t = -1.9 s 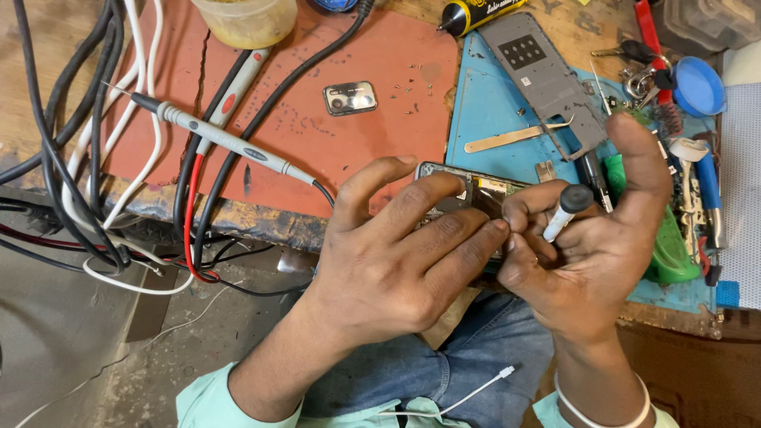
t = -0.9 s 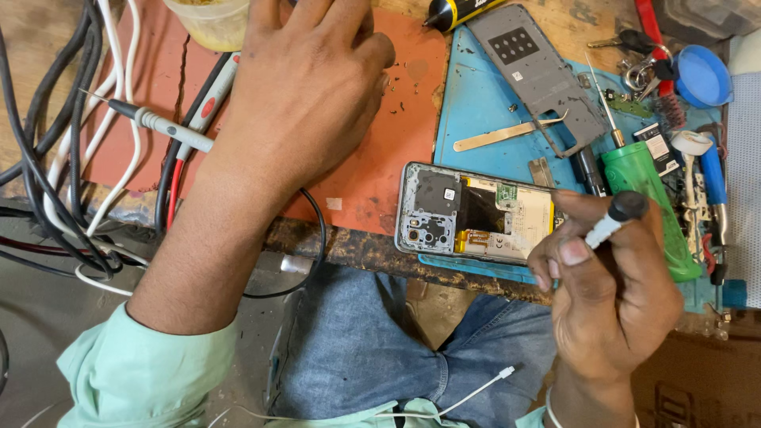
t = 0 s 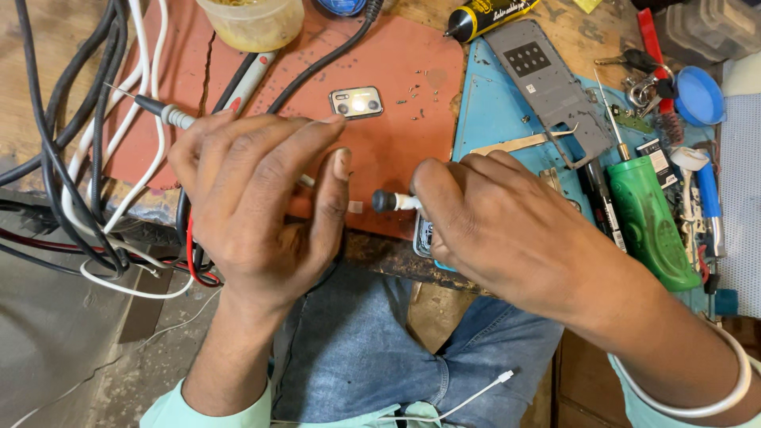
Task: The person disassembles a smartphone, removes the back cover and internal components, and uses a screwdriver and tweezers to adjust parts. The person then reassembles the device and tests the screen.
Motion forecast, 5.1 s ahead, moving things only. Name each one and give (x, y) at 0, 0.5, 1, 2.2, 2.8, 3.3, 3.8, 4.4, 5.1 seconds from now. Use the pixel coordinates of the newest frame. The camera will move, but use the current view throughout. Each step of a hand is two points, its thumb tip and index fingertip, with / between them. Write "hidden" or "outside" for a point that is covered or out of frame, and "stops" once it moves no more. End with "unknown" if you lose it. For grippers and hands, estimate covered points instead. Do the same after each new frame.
white precision screwdriver with black cap: (402, 202) (477, 47) (492, 74) (598, 136) (591, 169) (585, 195) stops
curved metal tweezers: (518, 143) (518, 143) (518, 143) (518, 143) (507, 154) (673, 147) (581, 235) (547, 246) (520, 268)
left hand: (340, 147)/(327, 126) (340, 150)/(328, 130) (337, 151)/(325, 131) (385, 185)/(379, 168) (422, 269)/(424, 164) (427, 272)/(433, 170) (430, 268)/(434, 169) (432, 269)/(434, 172) (428, 265)/(429, 213)
right hand: (452, 224)/(442, 188) (441, 127)/(478, 65) (465, 126)/(498, 84) (533, 180)/(594, 150) (546, 167)/(525, 130) (688, 175)/(678, 159) (617, 234)/(602, 224) (497, 247)/(509, 219) (472, 251)/(498, 242)

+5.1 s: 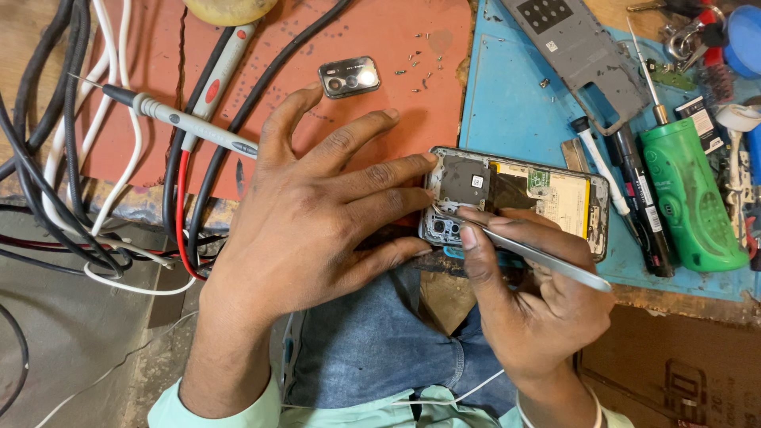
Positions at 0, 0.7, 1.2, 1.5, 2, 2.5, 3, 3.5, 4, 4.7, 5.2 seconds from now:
white precision screwdriver with black cap: (601, 166) (601, 166) (601, 166) (601, 166) (601, 166) (601, 166) (604, 150) (710, 188) (633, 186) (597, 183) (593, 185)
curved metal tweezers: (529, 251) (551, 245) (627, 258) (668, 254) (695, 248) (651, 209) (648, 216) (645, 225) stops
left hand: (426, 253)/(425, 196) (426, 251)/(429, 208) (427, 225)/(420, 219) (427, 171)/(416, 156) (361, 35)/(354, 41) (473, 267)/(495, 128) (465, 273)/(486, 129) (462, 273)/(472, 121) (464, 274)/(475, 125) (458, 272)/(472, 129) (458, 272)/(473, 133)
right hand: (475, 235)/(503, 224) (500, 235)/(541, 221) (574, 237)/(612, 242) (610, 229)/(653, 232) (644, 234)/(660, 222) (636, 243)/(677, 219) (608, 178)/(622, 157) (676, 199)/(710, 172) (610, 196)/(710, 168) (535, 200)/(669, 144) (540, 197)/(665, 148)

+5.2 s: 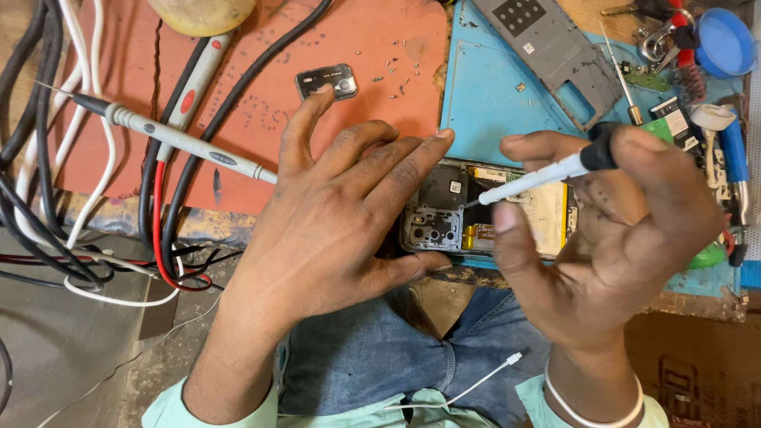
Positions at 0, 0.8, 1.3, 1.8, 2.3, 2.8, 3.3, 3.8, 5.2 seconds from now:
smartphone with back cover removed: (489, 209) (489, 209) (489, 209) (517, 221) (454, 21) (443, 21) (546, 51) (521, 90) (490, 105)
white precision screwdriver with black cap: (541, 177) (760, 233) outside (701, 171) stops
left hand: (438, 271)/(444, 130) (447, 279)/(450, 129) (445, 278)/(460, 129) (429, 261)/(439, 132) (438, 259)/(405, 161) (438, 259)/(400, 157) (439, 236)/(409, 148) (432, 181)/(441, 139) (549, 166)/(475, 47)
right hand: (513, 192)/(625, 139) outside/(752, 239) (742, 180)/outside (556, 235)/(555, 188) (539, 78)/(537, 45) (510, 66)/(507, 35) (596, 83)/(592, 40) (598, 154)/(597, 95) (560, 225)/(580, 197)

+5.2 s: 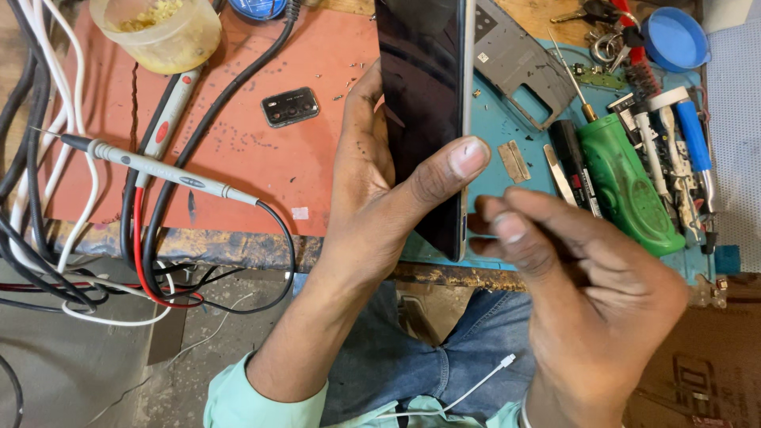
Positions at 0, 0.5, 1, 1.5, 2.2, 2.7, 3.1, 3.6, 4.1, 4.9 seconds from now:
smartphone with back cover removed: (426, 113) (387, 120) (383, 117) (383, 117) (397, 130) (430, 127) (468, 112) (501, 108) (507, 110) (509, 111)
small dark SIM card tray: hidden hidden (497, 186) (481, 245) (472, 246) (511, 196) (493, 220) hidden hidden hidden
left hand: (471, 161)/(409, 63) (433, 181)/(374, 78) (440, 185)/(374, 84) (452, 186)/(358, 86) (452, 194)/(381, 89) (485, 205)/(387, 87) (495, 195)/(386, 86) (502, 195)/(409, 81) (500, 197)/(416, 83) (505, 193)/(420, 81)
right hand: (508, 216)/(525, 187) (511, 171)/(530, 138) (512, 189)/(513, 172) (487, 261)/(512, 241) (489, 265)/(496, 243) (525, 209)/(534, 191) (498, 240)/(517, 216) (501, 231)/(511, 214) (491, 232)/(514, 205) (492, 234)/(505, 207)

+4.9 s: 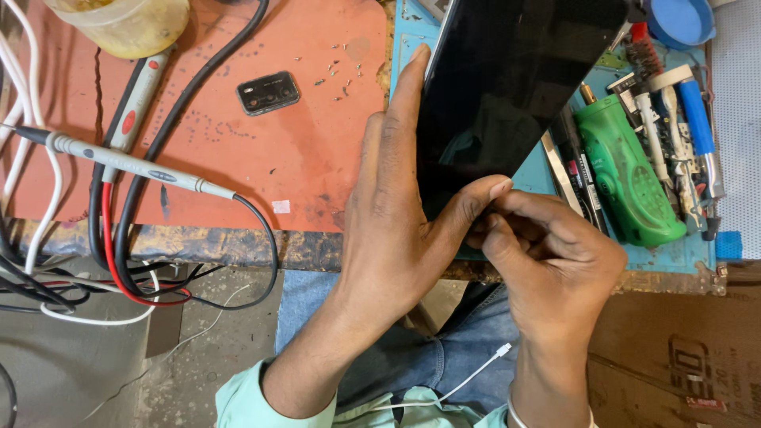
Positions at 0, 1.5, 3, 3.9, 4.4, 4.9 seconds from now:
smartphone with back cover removed: (505, 89) (496, 90) (472, 104) (449, 105) stops
left hand: (502, 181)/(405, 57) (496, 183)/(399, 60) (487, 176)/(377, 62) (480, 167)/(360, 66) stops
right hand: (489, 225)/(503, 195) (503, 217)/(502, 195) (497, 216)/(502, 197) (509, 212)/(515, 197) (496, 213)/(506, 200) (505, 213)/(515, 206)

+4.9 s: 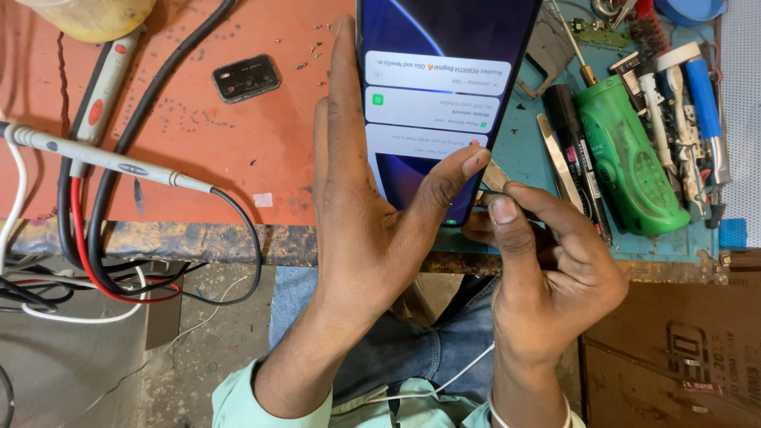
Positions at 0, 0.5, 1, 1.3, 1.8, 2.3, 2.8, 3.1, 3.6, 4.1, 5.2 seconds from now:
smartphone with back cover removed: (438, 93) (444, 96) (442, 96) (439, 97) (467, 95) (477, 95) (483, 105) (472, 103) (447, 99) (429, 105) (564, 78)
left hand: (472, 155)/(342, 45) (471, 156)/(350, 44) (471, 156)/(347, 44) (475, 152)/(344, 40) (481, 167)/(359, 42) (493, 160)/(378, 29) (489, 170)/(394, 40) (485, 162)/(388, 30) (475, 154)/(364, 29) (450, 191)/(380, 100) (585, 163)/(606, 84)
right hand: (502, 204)/(513, 196) (503, 203)/(513, 189) (503, 204)/(513, 193) (505, 203)/(515, 196) (488, 207)/(493, 183) (494, 211)/(499, 187) (493, 218)/(495, 198) (498, 213)/(499, 194) (507, 209)/(517, 193) (521, 220)/(534, 182) (549, 168)/(605, 135)

